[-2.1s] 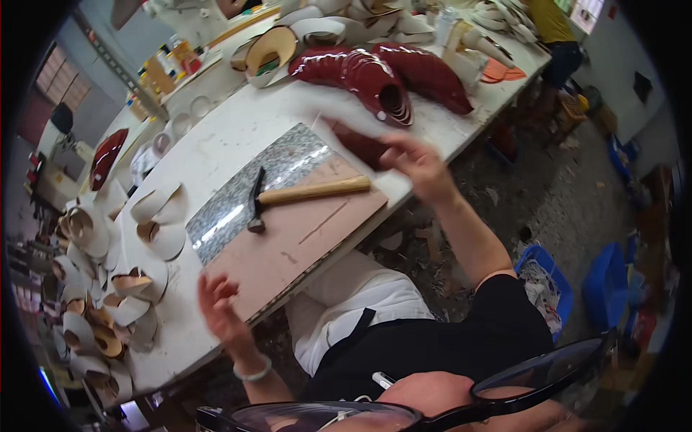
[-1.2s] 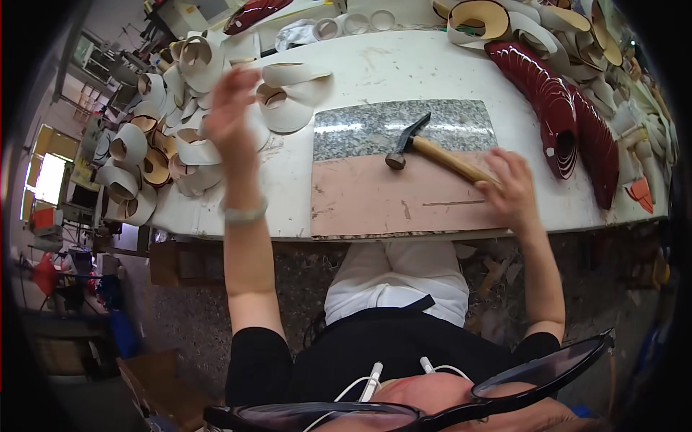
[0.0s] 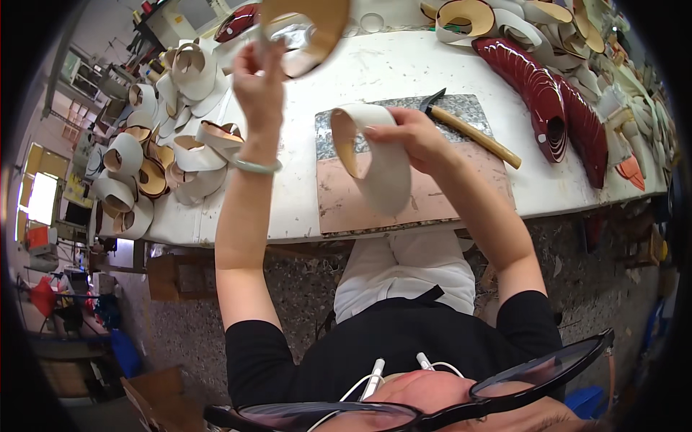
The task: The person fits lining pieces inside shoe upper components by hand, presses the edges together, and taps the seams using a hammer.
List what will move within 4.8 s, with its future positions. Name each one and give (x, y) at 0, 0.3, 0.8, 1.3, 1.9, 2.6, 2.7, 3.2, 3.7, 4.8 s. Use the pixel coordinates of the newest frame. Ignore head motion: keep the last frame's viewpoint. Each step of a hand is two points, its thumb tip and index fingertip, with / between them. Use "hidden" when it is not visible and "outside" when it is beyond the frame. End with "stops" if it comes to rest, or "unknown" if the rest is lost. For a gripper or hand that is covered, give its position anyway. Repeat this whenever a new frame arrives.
red shoe upper with white backing and beige lining: (373, 157) (430, 145) (423, 188) (432, 174) (427, 169) (386, 158) (378, 160) (375, 185) (393, 163) (382, 154)
white inside-out shoe upper with tan lining: (305, 30) (298, 100) (296, 115) stops
left hand: (282, 45)/(265, 46) (295, 119)/(274, 95) (386, 193)/(379, 175) (400, 152)/(391, 163) (402, 218)/(414, 208) (326, 145)/(357, 131) (320, 151)/(346, 135) (318, 162)/(309, 141) (373, 197)/(376, 196) (370, 188)/(363, 178)
right hand: (368, 130)/(359, 126) (430, 178)/(429, 155) (388, 212)/(387, 193) (404, 193)/(397, 181) (477, 137)/(450, 121) (408, 118)/(405, 88) (398, 127)/(390, 107) (395, 203)/(393, 194) (414, 199)/(409, 193) (398, 202)/(393, 193)

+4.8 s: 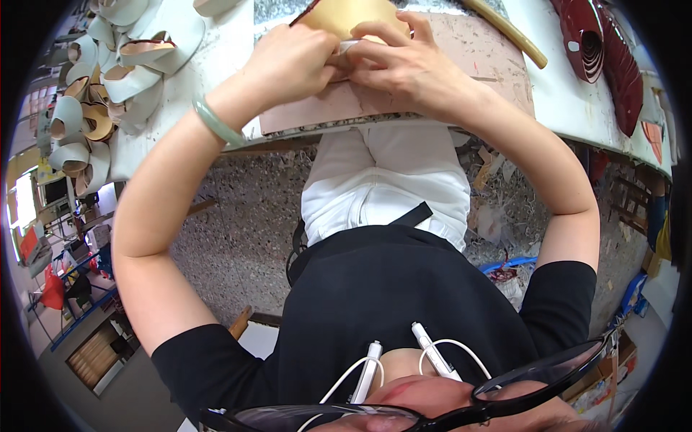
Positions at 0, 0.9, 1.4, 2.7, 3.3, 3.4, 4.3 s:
red shoe upper with white backing and beige lining: (348, 27) outside (351, 14) (300, 27) (299, 29) (296, 25) (274, 59)
left hand: (332, 71)/(321, 59) (338, 54)/(347, 51) (346, 64)/(332, 61) (314, 62)/(306, 59) (306, 59)/(303, 45) (310, 60)/(315, 39) (281, 115)/(277, 79)
right hand: (371, 88)/(364, 76) (410, 86)/(412, 87) (398, 79)/(397, 80) (367, 78)/(365, 77) (350, 73)/(349, 71) (358, 58)/(358, 58) (290, 98)/(279, 85)

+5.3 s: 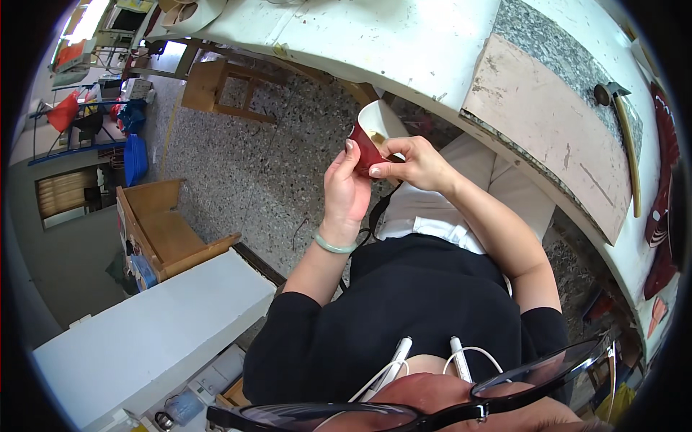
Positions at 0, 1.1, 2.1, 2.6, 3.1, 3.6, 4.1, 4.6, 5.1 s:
red shoe upper with white backing and beige lining: (370, 140) (386, 150) (374, 155) (376, 150) (355, 146) (375, 154) (377, 120) (560, 82) (553, 77)
left hand: (345, 142)/(366, 135) (366, 149)/(387, 150) (378, 179)/(377, 162) (370, 159)/(381, 148) (351, 141)/(358, 138) (364, 151)/(381, 141) (405, 190)/(376, 127) (556, 134)/(557, 98) (548, 116)/(549, 92)
right hand: (372, 174)/(379, 170) (390, 153)/(385, 159) (387, 140)/(378, 153) (386, 152)/(383, 151) (385, 150)/(382, 138) (391, 161)/(386, 141) (417, 168)/(428, 118) (584, 126)/(582, 67) (584, 94)/(567, 49)

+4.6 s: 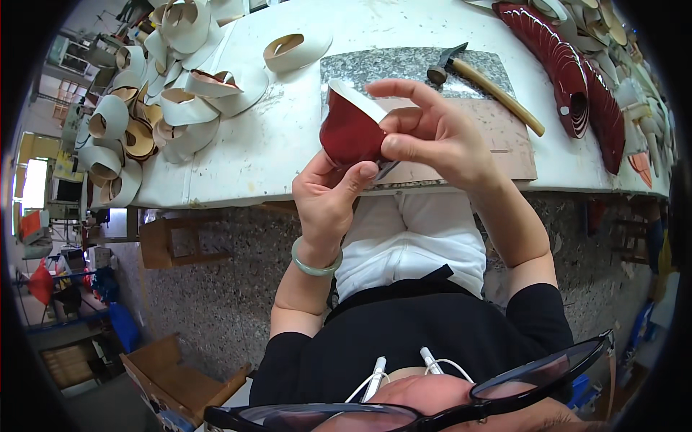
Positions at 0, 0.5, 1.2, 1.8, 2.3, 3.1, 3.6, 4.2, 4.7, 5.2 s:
red shoe upper with white backing and beige lining: (353, 130) (351, 126) (346, 134) (340, 130) (343, 128) (389, 137) (411, 132) (408, 138) (418, 151) (426, 157)
left hand: (373, 170)/(366, 138) (362, 160)/(360, 137) (359, 162)/(355, 141) (366, 163)/(362, 151) (365, 171)/(359, 147) (382, 150)/(362, 139) (371, 138)/(361, 140) (384, 135)/(380, 110) (412, 137)/(412, 124) (425, 143)/(422, 130)
right hand: (383, 148)/(369, 95) (374, 120)/(359, 85) (367, 125)/(353, 96) (368, 138)/(349, 110) (370, 135)/(354, 92) (417, 150)/(401, 147) (460, 128)/(449, 117) (419, 124)/(428, 113) (440, 167)/(447, 138) (443, 173)/(452, 152)

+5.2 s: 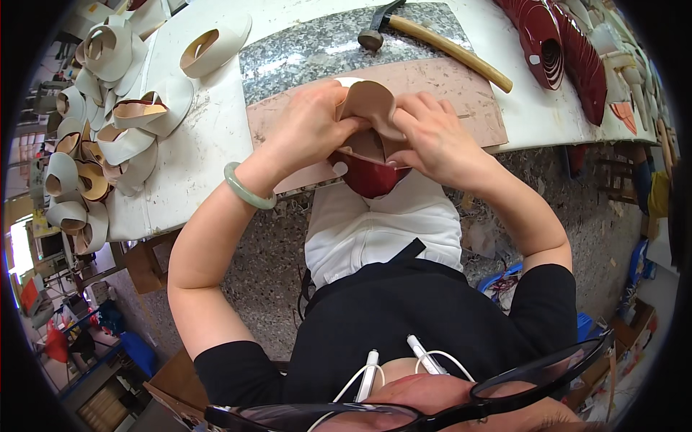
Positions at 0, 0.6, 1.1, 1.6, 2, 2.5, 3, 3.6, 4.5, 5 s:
red shoe upper with white backing and beige lining: (370, 138) (364, 135) (359, 139) (354, 140) (352, 141) (350, 144) (343, 132) (349, 128) (340, 150) (342, 152)
left hand: (365, 124)/(360, 109) (363, 124)/(337, 121) (358, 122)/(337, 120) (343, 122)/(318, 125) (333, 126)/(304, 132) (327, 118)/(336, 104) (322, 119)/(312, 118) (326, 118)/(299, 117) (299, 142)/(302, 120) (298, 139)/(291, 138)
right hand: (393, 152)/(400, 127) (394, 132)/(401, 125) (375, 128)/(395, 122) (404, 158)/(379, 141) (379, 137)/(357, 126) (359, 125)/(347, 84) (352, 113)/(365, 103) (371, 93)/(360, 74) (343, 146)/(323, 131) (352, 147)/(313, 145)

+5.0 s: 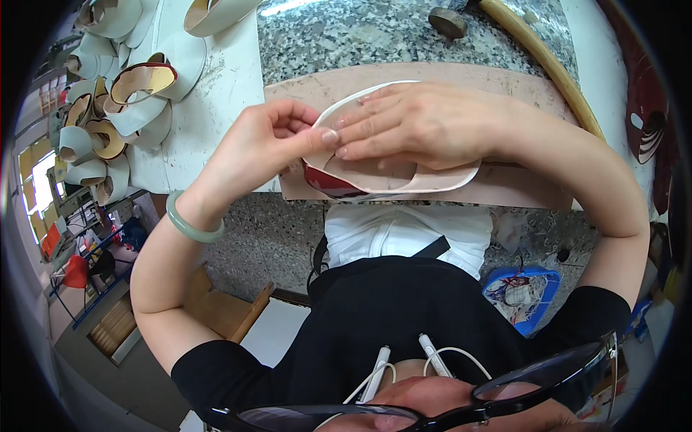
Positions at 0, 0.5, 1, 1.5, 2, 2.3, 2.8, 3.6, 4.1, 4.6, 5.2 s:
red shoe upper with white backing and beige lining: (381, 162) (403, 203) (399, 183) (409, 192) (423, 194) (452, 192) (452, 178) (443, 179) (435, 184) (451, 166) (419, 139)
left hand: (328, 136)/(321, 126) (352, 171)/(359, 161) (373, 175)/(367, 154) (353, 191)/(386, 182) (372, 195)/(423, 173) (404, 185)/(438, 150) (418, 163)/(472, 93) (411, 150)/(470, 117) (407, 148)/(444, 143) (413, 156)/(453, 85) (387, 114)/(430, 65)
right hand: (395, 158)/(344, 154) (388, 178)/(382, 157) (420, 158)/(410, 136) (426, 145)/(431, 130) (468, 151)/(462, 136) (463, 139)/(466, 120) (481, 144)/(497, 128) (487, 184)/(503, 176) (465, 146)/(489, 137) (479, 133)/(498, 110) (463, 173)/(463, 170)

